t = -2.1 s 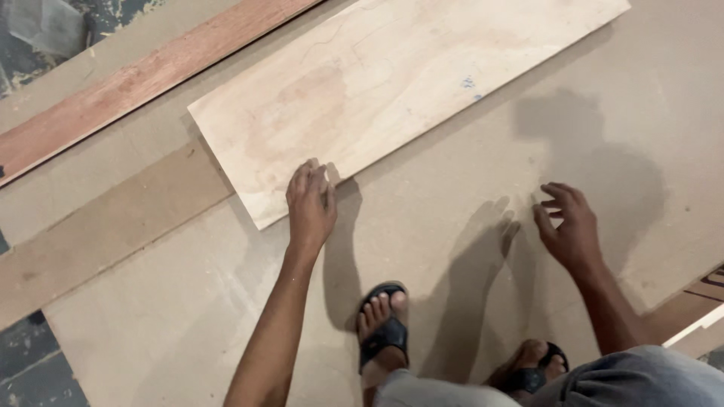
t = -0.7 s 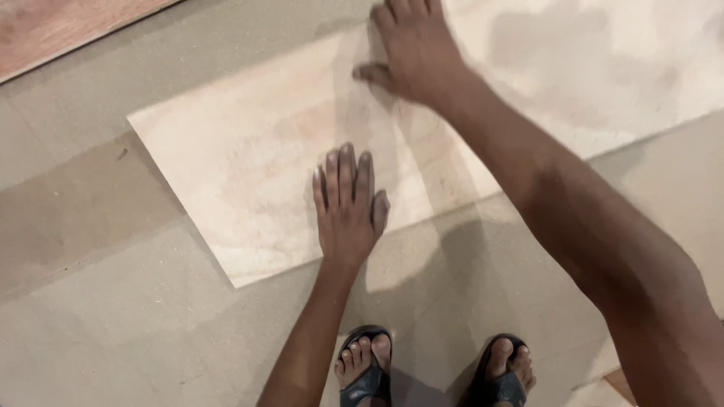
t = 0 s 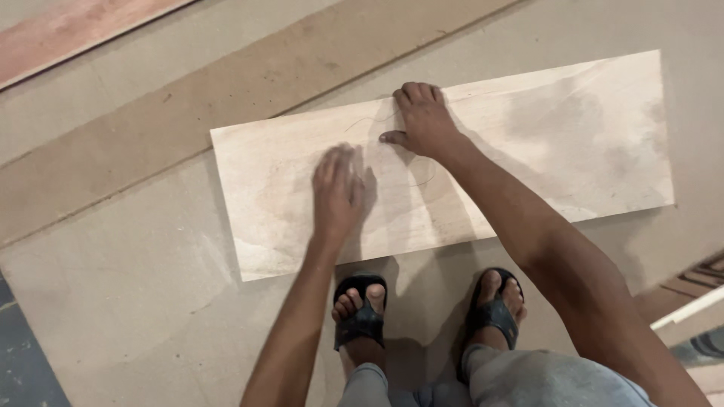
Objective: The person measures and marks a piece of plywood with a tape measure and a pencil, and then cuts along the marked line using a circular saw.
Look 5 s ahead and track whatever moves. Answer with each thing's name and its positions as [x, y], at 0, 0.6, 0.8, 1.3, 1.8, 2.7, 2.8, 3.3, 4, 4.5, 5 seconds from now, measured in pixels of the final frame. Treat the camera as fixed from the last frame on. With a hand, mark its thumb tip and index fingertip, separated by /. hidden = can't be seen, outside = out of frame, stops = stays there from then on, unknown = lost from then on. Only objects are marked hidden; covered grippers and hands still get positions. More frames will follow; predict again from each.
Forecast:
wide plywood panel: [447, 170] [449, 214] stops
plywood strip with black square logo: [684, 292] [684, 292] [684, 292] outside outside [494, 151] [493, 156] [488, 164] [487, 151] [478, 136] [475, 143]
left hand: [356, 177]/[349, 150] [348, 188]/[345, 167] [389, 182]/[388, 154] [497, 248]/[508, 226] [529, 257]/[536, 220] [250, 210]/[250, 199] [243, 211]/[245, 200] [238, 215]/[237, 204] [239, 202]/[224, 180] [295, 196]/[270, 169] [349, 179]/[336, 165]
right hand: [382, 142]/[399, 95] [513, 179]/[546, 148] [680, 242]/outside [631, 299]/[625, 323] [552, 244]/[542, 264] [524, 158]/[543, 129] [522, 163]/[538, 138] [509, 171]/[523, 157] [507, 157]/[521, 144] [479, 174]/[487, 127] [479, 154]/[484, 133]

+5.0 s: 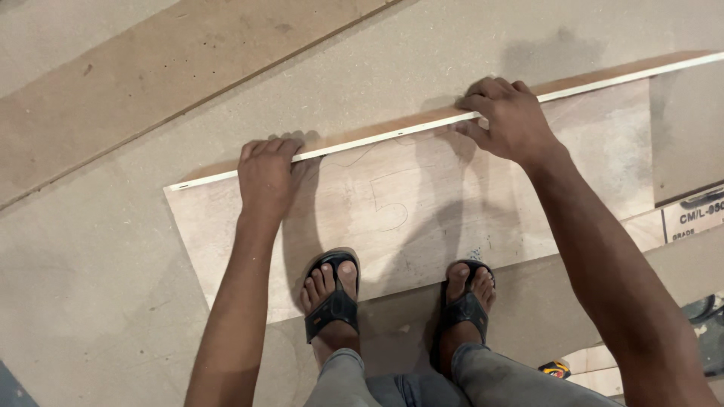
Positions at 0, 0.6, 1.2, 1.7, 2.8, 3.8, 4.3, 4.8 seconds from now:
plywood strip with black square logo: [452, 118] [448, 100] [420, 109] stops
plywood strip with wavy grain and printed code: [696, 217] [696, 217] [696, 217] outside [432, 178] [425, 195] stops
left hand: [314, 161]/[299, 144] [318, 132]/[288, 135] [322, 143]/[316, 118] [363, 162]/[363, 145] [185, 231]/[179, 228] [193, 220]/[169, 193] [195, 218]/[177, 193] [189, 215]/[175, 194]
right hand: [458, 128]/[464, 104] [448, 99]/[470, 76] [607, 151]/[648, 146] [683, 181]/[692, 187] [600, 128]/[632, 105] [431, 182]/[426, 132] [428, 172]/[422, 123] [424, 172]/[419, 124]

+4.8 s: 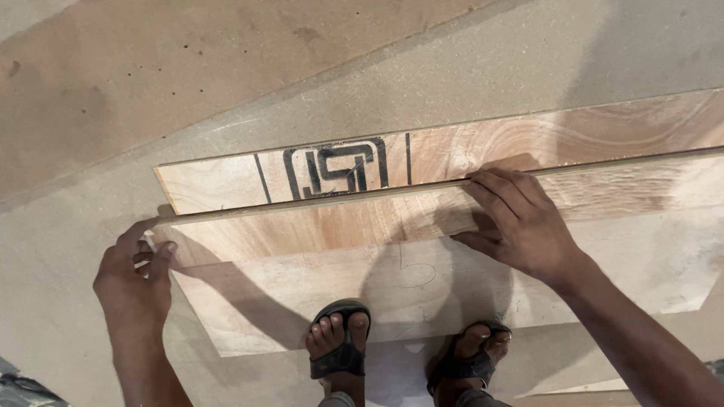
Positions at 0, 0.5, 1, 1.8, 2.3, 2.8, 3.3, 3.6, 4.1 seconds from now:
plywood strip with wavy grain and printed code: [441, 215] [441, 214] [432, 214] [417, 215] [398, 212] [406, 208] [415, 208] [401, 212] [423, 234]
left hand: [174, 246]/[155, 221] [174, 245]/[157, 219] [173, 241]/[158, 215] [175, 240]/[159, 214] [174, 241]/[160, 215] [171, 239]/[155, 211] [175, 240]/[147, 220] [175, 241]/[155, 235] [182, 234]/[159, 239]
right hand: [459, 237]/[466, 184] [455, 241]/[463, 179] [451, 238]/[455, 178] [364, 252]/[356, 192] [360, 252]/[354, 194] [379, 248]/[375, 188] [379, 247]/[375, 188] [373, 246]/[372, 188] [383, 247]/[378, 193]

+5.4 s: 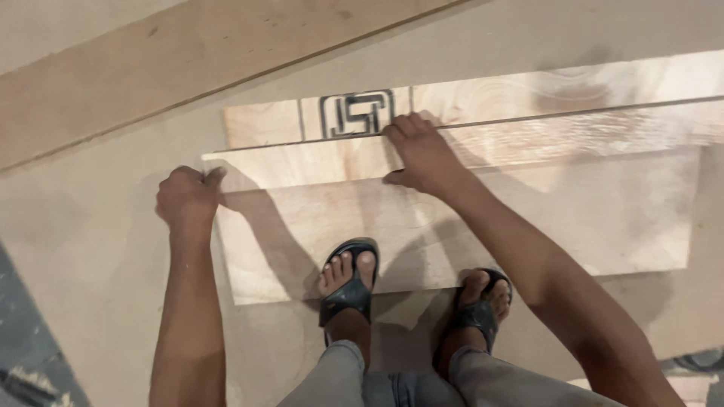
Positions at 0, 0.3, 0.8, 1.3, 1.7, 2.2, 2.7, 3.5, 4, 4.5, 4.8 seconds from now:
left hand: [220, 172]/[198, 174] [352, 167]/[350, 133] [378, 165]/[370, 133] stops
right hand: [388, 181]/[385, 134] [386, 180]/[383, 132] [464, 142]/[470, 116] [552, 127]/[553, 120] [543, 166]/[555, 115] [631, 165]/[650, 106] [641, 161]/[664, 102] [641, 162]/[656, 112] [641, 162]/[663, 108] [635, 163]/[656, 114] [632, 146]/[668, 97]

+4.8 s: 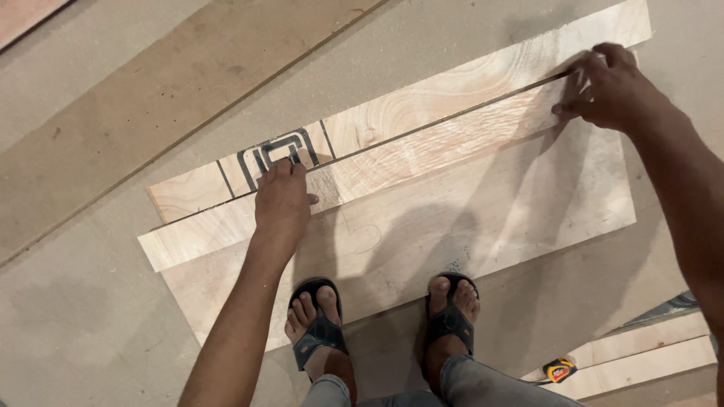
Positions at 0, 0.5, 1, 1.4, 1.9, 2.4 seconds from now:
left hand: [314, 198]/[299, 174] [211, 228]/[140, 222] [185, 246]/[156, 266] [188, 245]/[153, 272] [187, 242]/[150, 230] [187, 240]/[153, 228]

